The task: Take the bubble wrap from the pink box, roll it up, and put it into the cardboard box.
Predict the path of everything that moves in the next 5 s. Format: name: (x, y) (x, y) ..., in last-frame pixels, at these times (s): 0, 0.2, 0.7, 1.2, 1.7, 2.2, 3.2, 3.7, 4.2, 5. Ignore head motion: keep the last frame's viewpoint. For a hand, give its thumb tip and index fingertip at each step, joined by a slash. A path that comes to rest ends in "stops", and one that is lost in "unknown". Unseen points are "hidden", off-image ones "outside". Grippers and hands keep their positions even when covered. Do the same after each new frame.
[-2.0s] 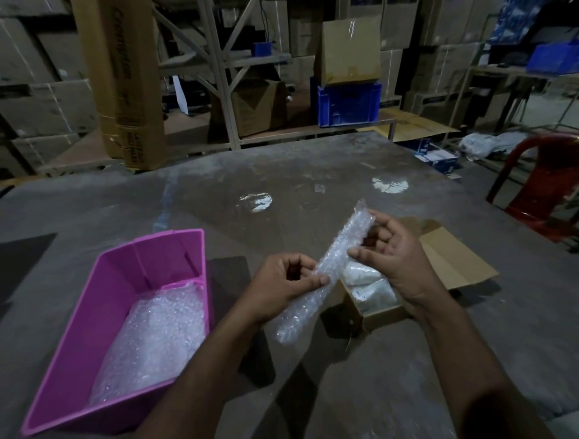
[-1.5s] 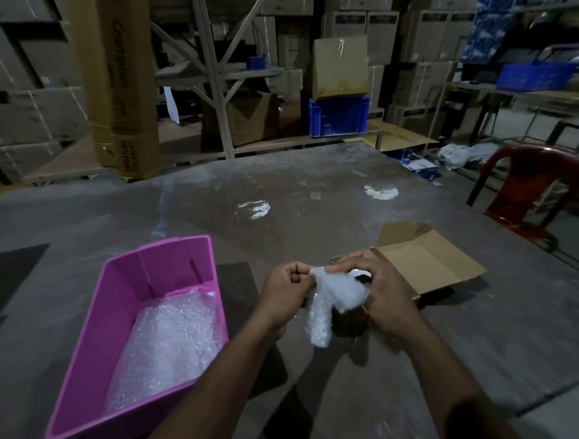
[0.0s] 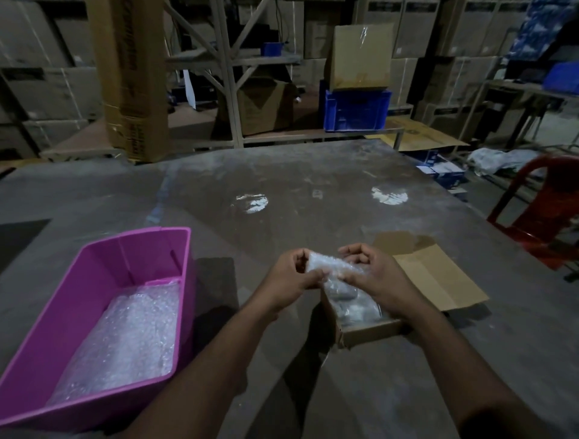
clear bubble wrap sheet: (331, 265) (349, 263) (350, 286) (352, 289) (350, 289) (350, 292) (350, 291) (348, 299) stops
clear bubble wrap sheet: (127, 339) (127, 339) (127, 339) (127, 339) (127, 339) (127, 339) (127, 339) (127, 339) (127, 339) (100, 351)
left hand: (325, 274)/(322, 268) (343, 271)/(334, 264) (336, 295)/(336, 285) (340, 287)/(339, 283) (338, 292)/(334, 291) (336, 294)/(336, 287) (333, 293)/(330, 290) (291, 253)/(290, 255) (133, 280)/(135, 282) (89, 301)/(85, 289)
right hand: (339, 277)/(340, 259) (357, 268)/(353, 259) (367, 288)/(360, 283) (368, 287)/(359, 285) (373, 286)/(366, 287) (372, 290)/(366, 290) (371, 291)/(359, 296) (325, 253)/(309, 259) (156, 295)/(146, 294) (103, 325)/(99, 332)

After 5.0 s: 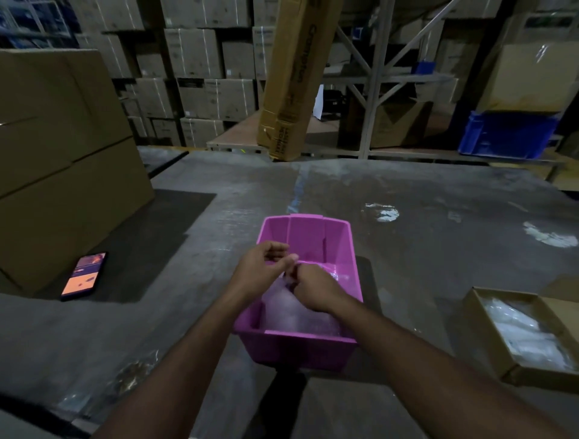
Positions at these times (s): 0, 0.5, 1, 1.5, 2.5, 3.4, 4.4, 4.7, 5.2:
clear bubble wrap sheet: (294, 303) (371, 269) (461, 294) outside outside outside (565, 300) (569, 305) (565, 288)
left hand: (296, 261)/(289, 251) (350, 237)/(352, 243) (431, 254)/(423, 244) (510, 267)/(506, 281) (484, 241)/(480, 243) (521, 255)/(521, 257) (510, 260)/(503, 264) (488, 249)/(514, 246) (509, 263)/(496, 264)
right hand: (293, 284)/(290, 288) (409, 231)/(398, 233) (512, 288)/(508, 284) outside outside outside outside outside outside

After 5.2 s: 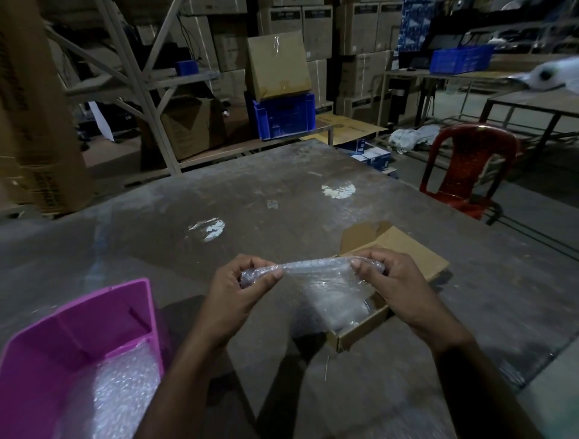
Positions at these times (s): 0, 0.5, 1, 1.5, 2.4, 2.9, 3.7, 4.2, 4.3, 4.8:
clear bubble wrap sheet: (318, 282) (318, 289) (293, 275) (290, 278) (290, 267) (292, 268) (293, 268) (292, 261) (291, 261) (284, 270)
left hand: (280, 272)/(273, 275) (259, 262)/(272, 262) (267, 276)/(266, 261) (249, 263)/(241, 239) (253, 261)/(249, 240) (266, 278)/(262, 259) (243, 259)/(256, 259) (260, 268)/(258, 259) (254, 263)/(252, 261) (236, 263)/(243, 249)
right hand: (355, 259)/(344, 261) (341, 274)/(338, 263) (340, 256)/(327, 245) (326, 270)/(322, 268) (333, 260)/(330, 262) (331, 262)/(323, 246) (329, 261)/(320, 255) (331, 256)/(322, 255) (330, 256)/(322, 241) (320, 271)/(316, 255)

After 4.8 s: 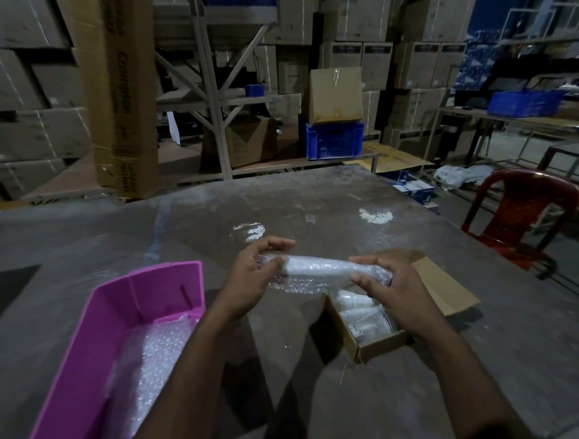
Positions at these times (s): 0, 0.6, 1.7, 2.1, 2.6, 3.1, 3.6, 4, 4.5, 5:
clear bubble wrap sheet: (322, 270) (331, 274) (336, 267) (321, 270) (325, 269) (324, 265) (330, 266) (345, 257) (354, 273) (357, 279)
left hand: (282, 257)/(290, 247) (296, 281)/(299, 269) (318, 268)/(298, 280) (300, 258)/(306, 265) (304, 259)/(316, 271) (306, 260)/(316, 261) (319, 270)/(328, 265) (335, 265)/(343, 257) (346, 290)/(338, 264) (353, 277)/(349, 273)
right hand: (353, 276)/(352, 262) (358, 264)/(347, 261) (345, 270)/(352, 265) (332, 285)/(325, 275) (335, 278)/(339, 272) (332, 285)/(335, 275) (344, 286)/(344, 277) (360, 277)/(366, 265) (368, 276)/(372, 271) (366, 283)/(371, 282)

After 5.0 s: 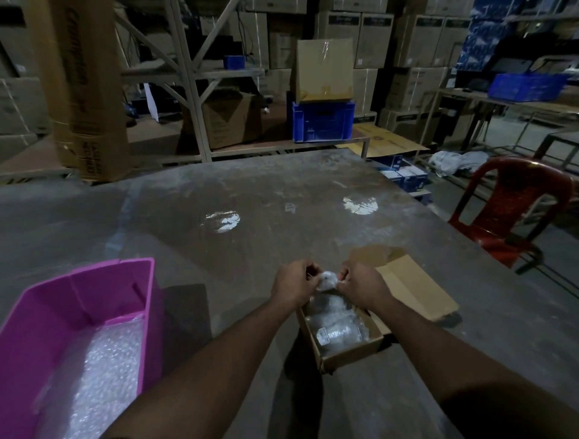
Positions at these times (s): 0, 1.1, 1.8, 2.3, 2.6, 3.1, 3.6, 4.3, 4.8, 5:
clear bubble wrap sheet: (327, 281) (323, 291) (322, 293) (318, 295) (317, 297) stops
left hand: (323, 279)/(320, 274) (311, 284)/(315, 277) (318, 278)/(312, 280) (307, 289)/(310, 283) (305, 293)/(308, 285) (297, 283)/(305, 283) (277, 278)/(286, 274) (121, 297)/(135, 289) outside/(15, 349) outside/(16, 349)
right hand: (337, 285)/(343, 285) (346, 291)/(332, 286) (344, 291)/(334, 289) (344, 290)/(330, 289) (341, 292)/(325, 289) (337, 290)/(323, 288) (328, 286)/(313, 281) (145, 316)/(135, 319) outside/(80, 391) (89, 436)/(90, 399)

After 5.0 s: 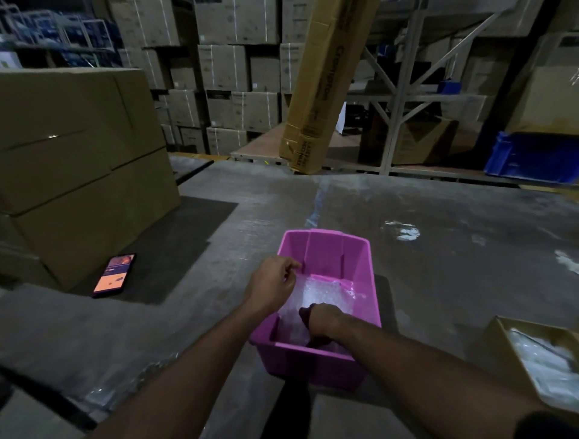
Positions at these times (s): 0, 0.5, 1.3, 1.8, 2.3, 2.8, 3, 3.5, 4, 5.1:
clear bubble wrap sheet: (318, 306) (319, 310) (370, 300) (419, 293) (447, 328) (476, 334) (490, 332) (482, 319) (491, 324) (487, 329)
left hand: (292, 271)/(299, 265) (321, 300)/(315, 265) (378, 261)/(369, 245) (406, 273)/(395, 243) (423, 253)/(408, 220) (462, 261)/(455, 241) (475, 291)/(467, 245) (446, 248)/(463, 243) (469, 248)/(463, 252) (463, 245)/(464, 237)
right hand: (313, 346)/(311, 322) (323, 280)/(324, 284) (379, 297)/(407, 256) (475, 280)/(458, 275) (500, 320)/(535, 283) (532, 296)/(517, 290) (528, 291)/(526, 267) (551, 266)/(537, 270) (566, 265)/outside (558, 271)/(547, 278)

